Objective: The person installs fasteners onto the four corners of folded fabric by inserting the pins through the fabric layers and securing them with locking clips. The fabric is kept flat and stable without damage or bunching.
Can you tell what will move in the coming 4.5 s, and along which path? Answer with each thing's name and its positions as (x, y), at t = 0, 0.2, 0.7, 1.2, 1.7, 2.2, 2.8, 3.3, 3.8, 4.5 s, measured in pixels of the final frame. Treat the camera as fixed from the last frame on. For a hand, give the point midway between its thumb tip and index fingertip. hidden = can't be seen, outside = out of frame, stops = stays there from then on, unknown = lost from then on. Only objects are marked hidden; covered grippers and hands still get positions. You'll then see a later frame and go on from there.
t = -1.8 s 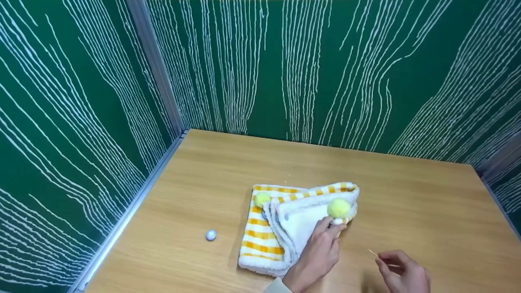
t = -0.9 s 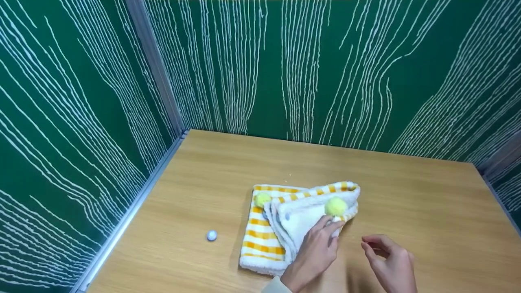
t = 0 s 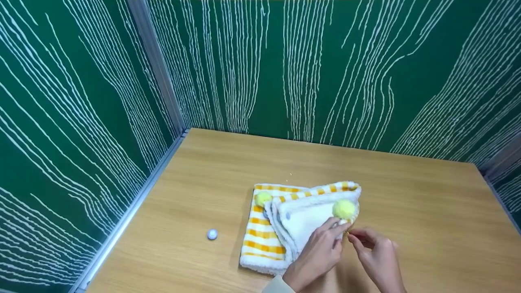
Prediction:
left hand: (355, 229) (356, 229) (356, 229) (356, 228) (356, 229) (354, 231) (358, 232) (361, 227) (358, 229) (327, 226)

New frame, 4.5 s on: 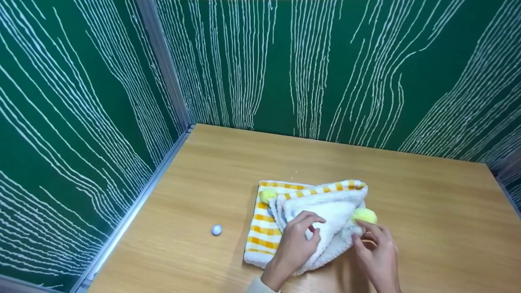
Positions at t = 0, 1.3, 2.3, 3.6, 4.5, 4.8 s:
small round pale blue fastener cap: (217, 230) (217, 230) (218, 229) (224, 229) (265, 217) (275, 219)
left hand: (332, 224) (258, 216) (232, 226) (239, 226) (278, 217) (289, 218)

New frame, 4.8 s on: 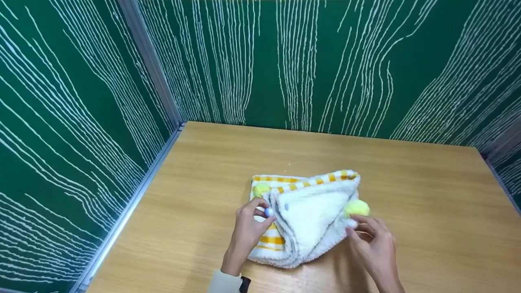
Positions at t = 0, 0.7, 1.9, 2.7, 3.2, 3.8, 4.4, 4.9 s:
small round pale blue fastener cap: (269, 212) (291, 213) (324, 222) (330, 225) (330, 226) (318, 217) (292, 204) (286, 205)
left hand: (283, 211) (306, 214) (338, 223) (345, 225) (345, 226) (336, 218) (310, 202) (284, 198)
right hand: (359, 221) (355, 223) (347, 225) (346, 226) (346, 226) (342, 225) (314, 211) (300, 206)

